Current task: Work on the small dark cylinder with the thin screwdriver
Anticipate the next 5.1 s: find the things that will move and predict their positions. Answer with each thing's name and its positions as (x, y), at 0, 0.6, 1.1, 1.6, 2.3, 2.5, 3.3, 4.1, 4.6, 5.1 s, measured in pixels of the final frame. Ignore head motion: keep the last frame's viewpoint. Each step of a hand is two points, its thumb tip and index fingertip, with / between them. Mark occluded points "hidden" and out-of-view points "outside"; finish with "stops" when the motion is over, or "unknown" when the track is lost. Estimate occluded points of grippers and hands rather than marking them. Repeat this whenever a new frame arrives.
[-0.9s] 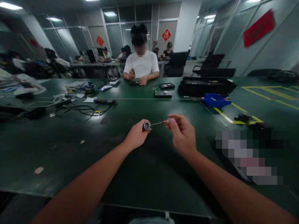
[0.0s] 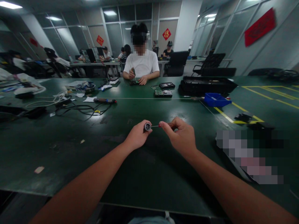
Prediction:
right hand: (161, 123)/(169, 130) (164, 123)/(161, 124) (172, 114)/(168, 120) (166, 119)/(164, 122) (166, 120)/(163, 119) (171, 115)/(167, 120) (160, 123)/(170, 131) (169, 117)/(165, 119) (168, 117)/(165, 120) (162, 124)/(161, 123)

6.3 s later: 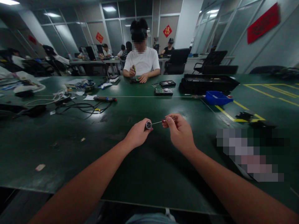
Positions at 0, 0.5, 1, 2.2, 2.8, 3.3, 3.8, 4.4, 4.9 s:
right hand: (167, 117)/(165, 118) (161, 121)/(169, 130) (160, 126)/(161, 124) (163, 123)/(161, 116) (174, 113)/(170, 117) (168, 117)/(166, 119) (165, 121)/(164, 121) (171, 118)/(168, 119) (167, 119)/(166, 121)

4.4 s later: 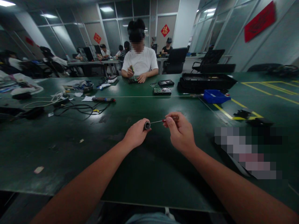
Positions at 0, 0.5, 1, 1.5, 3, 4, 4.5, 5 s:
small dark cylinder with silver rim: (147, 126) (148, 128) (147, 125) (145, 125) (147, 127) (151, 131) (147, 126) (146, 125)
thin screwdriver: (164, 121) (164, 124) (163, 124) hidden (158, 131) (161, 127) (157, 125) (162, 121)
small round metal insert: hidden (149, 129) (150, 136) (149, 136) hidden (153, 131) (148, 126) hidden
left hand: (149, 129)/(150, 126) (148, 130)/(151, 128) (149, 129)/(149, 126) (147, 127)/(147, 125) (150, 130)/(151, 127) (152, 134)/(157, 131) (151, 129)/(151, 126) (150, 128)/(150, 124)
right hand: (168, 118)/(165, 118) (165, 119)/(164, 121) (161, 124)/(158, 124) (146, 141)/(146, 135) (157, 132)/(154, 134) (154, 129)/(154, 126) (154, 127)/(153, 125) (167, 116)/(164, 114)

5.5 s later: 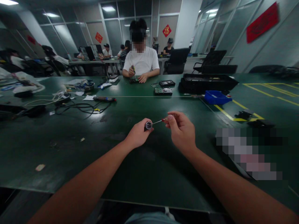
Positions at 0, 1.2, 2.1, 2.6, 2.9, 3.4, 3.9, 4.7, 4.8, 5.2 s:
thin screwdriver: (164, 120) (162, 125) (165, 120) (164, 122) (163, 125) stops
right hand: (169, 115)/(168, 113) (160, 121)/(158, 121) (170, 115)/(168, 117) (164, 119)/(163, 120) (160, 121)/(169, 129) (162, 122)/(159, 124) (165, 122)/(171, 102) (166, 119)/(174, 101) (165, 119)/(173, 101) (163, 124)/(168, 103)

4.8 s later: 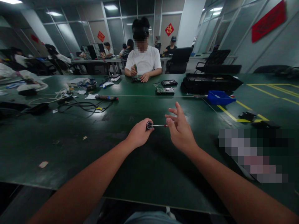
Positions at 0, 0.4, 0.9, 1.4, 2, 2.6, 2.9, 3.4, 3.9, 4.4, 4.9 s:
thin screwdriver: (166, 126) (167, 126) (165, 127) (165, 123) (166, 121) (169, 120) (167, 121) (167, 125) (165, 124) (166, 121) (169, 120)
right hand: (168, 119)/(177, 101) (166, 124)/(171, 103) (165, 120)/(161, 119) (163, 122)/(168, 110) (169, 116)/(167, 118) (175, 113)/(173, 116) (172, 116)/(169, 117) (162, 121)/(170, 128) (164, 124)/(162, 123) (170, 117)/(167, 118) (174, 114)/(171, 117)

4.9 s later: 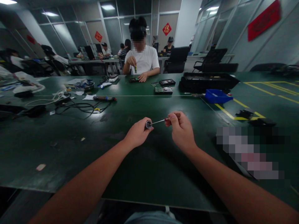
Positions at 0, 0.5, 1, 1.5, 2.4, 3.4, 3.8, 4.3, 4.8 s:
left hand: (152, 128)/(152, 126) (152, 128)/(152, 125) (152, 128)/(151, 125) (152, 128)/(151, 125) (152, 127)/(152, 124) (149, 123)/(150, 121) (151, 126)/(150, 123) (151, 127)/(152, 125) (151, 129)/(152, 126)
right hand: (171, 114)/(168, 116) (167, 116)/(167, 119) (166, 115)/(167, 119) (163, 121)/(161, 122) (171, 113)/(168, 115) (172, 111)/(167, 115) (171, 112)/(169, 115) (167, 117)/(164, 119) (170, 116)/(167, 119)

